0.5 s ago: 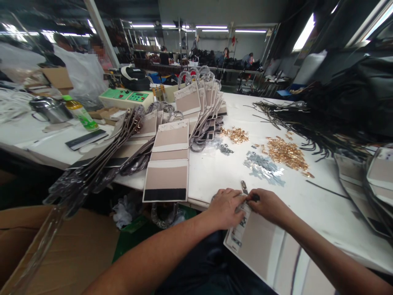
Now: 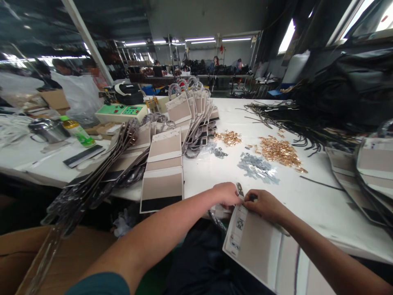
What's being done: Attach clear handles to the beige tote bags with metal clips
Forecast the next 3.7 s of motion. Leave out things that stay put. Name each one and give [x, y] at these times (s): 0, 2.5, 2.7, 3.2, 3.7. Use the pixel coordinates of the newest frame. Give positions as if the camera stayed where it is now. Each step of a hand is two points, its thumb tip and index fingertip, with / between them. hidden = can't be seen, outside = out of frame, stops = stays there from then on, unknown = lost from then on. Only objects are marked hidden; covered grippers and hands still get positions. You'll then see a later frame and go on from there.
beige tote bag panel with clear handles: [284, 261] [270, 247] [271, 247] [271, 247] [275, 246]
dark metal hand tool: [252, 197] [248, 178] [250, 180] [256, 184] [262, 189]
right hand: [246, 204]/[245, 205] [239, 172]/[245, 186] [238, 175]/[245, 189] unknown

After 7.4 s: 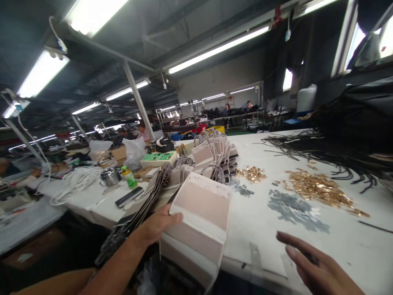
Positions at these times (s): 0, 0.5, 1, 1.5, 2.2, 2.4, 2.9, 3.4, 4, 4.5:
beige tote bag panel with clear handles: [196, 229] outside outside outside outside outside outside outside outside outside
dark metal hand tool: hidden outside hidden hidden hidden outside [296, 266] [296, 265] hidden hidden
left hand: [183, 215]/[188, 211] [244, 267]/[247, 279] [280, 254]/[288, 261] [274, 255]/[277, 243] outside/[285, 268] outside/[284, 266] outside/[283, 262] outside/[271, 248] [295, 292]/[275, 247] [295, 294]/[275, 248]

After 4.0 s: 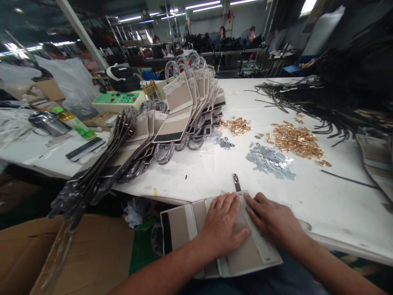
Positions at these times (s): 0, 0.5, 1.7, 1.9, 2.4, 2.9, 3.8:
beige tote bag panel with clear handles: [219, 236] [215, 238] stops
dark metal hand tool: hidden hidden [289, 175] [280, 178] [254, 196] [251, 193] [258, 201]
small silver metal plate: hidden hidden hidden [266, 178] [241, 200] [240, 199] [244, 201]
left hand: [251, 232]/[241, 198] [251, 235]/[241, 200] [242, 229]/[239, 200] [242, 229]/[240, 200] [241, 226]/[240, 201] [241, 223]/[241, 200] [241, 205]/[240, 205]
right hand: [251, 207]/[244, 196] [248, 209]/[244, 202] [282, 176]/[281, 178] [271, 181]/[269, 181] [245, 204]/[244, 205] [245, 202]/[245, 204] [248, 203]/[247, 203]

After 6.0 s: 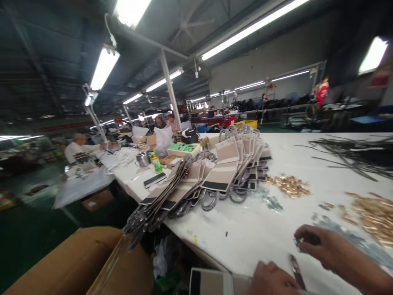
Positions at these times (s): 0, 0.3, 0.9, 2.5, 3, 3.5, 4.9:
dark metal hand tool: [310, 238] outside outside outside outside outside [309, 273]
small silver metal plate: [297, 243] outside outside outside outside stops
right hand: [299, 246]/[297, 247] outside outside outside [379, 290]/outside [345, 264]/outside [285, 257]/outside

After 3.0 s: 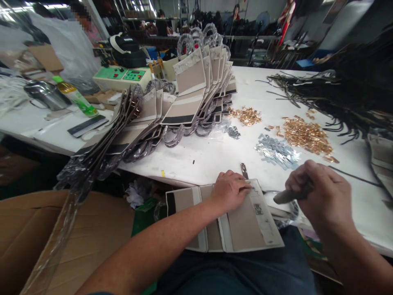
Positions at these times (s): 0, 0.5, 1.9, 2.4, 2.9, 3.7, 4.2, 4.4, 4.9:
beige tote bag panel with clear handles: [222, 218] [224, 218] [230, 223] [231, 224] [229, 222] [229, 222] [226, 221] stops
dark metal hand tool: [294, 194] [271, 180] [259, 170] [266, 177] [276, 175] [277, 187] [278, 193] stops
left hand: [251, 190]/[251, 189] [251, 189]/[251, 188] [253, 185]/[242, 187] [250, 184]/[242, 186] [249, 184]/[242, 186] [250, 183]/[242, 186] [259, 208]/[255, 186] [271, 269]/[269, 222] [261, 255]/[268, 218]
right hand: [305, 164]/[305, 182] [282, 157]/[284, 173] [243, 165]/[254, 184] [270, 156]/[278, 171] [279, 156]/[286, 174] unknown

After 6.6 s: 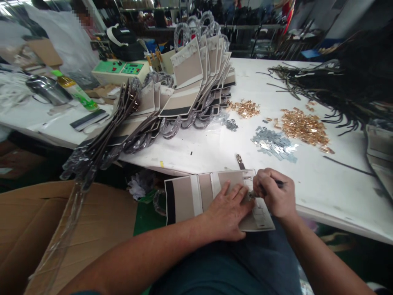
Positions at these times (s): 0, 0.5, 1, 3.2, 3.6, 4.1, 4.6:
beige tote bag panel with clear handles: [218, 202] [217, 203] [216, 202] [282, 244] [270, 219] [278, 205] [283, 208]
dark metal hand tool: [269, 188] [262, 190] [264, 192] hidden [246, 167] [265, 182] [253, 181]
left hand: [246, 232]/[256, 201] [245, 234]/[255, 203] [246, 233]/[256, 202] [239, 225]/[242, 218] [235, 198]/[239, 203] [240, 188]/[243, 196] [241, 190]/[243, 195]
right hand: [259, 172]/[264, 190] [243, 182]/[254, 199] [270, 175]/[274, 194] unknown

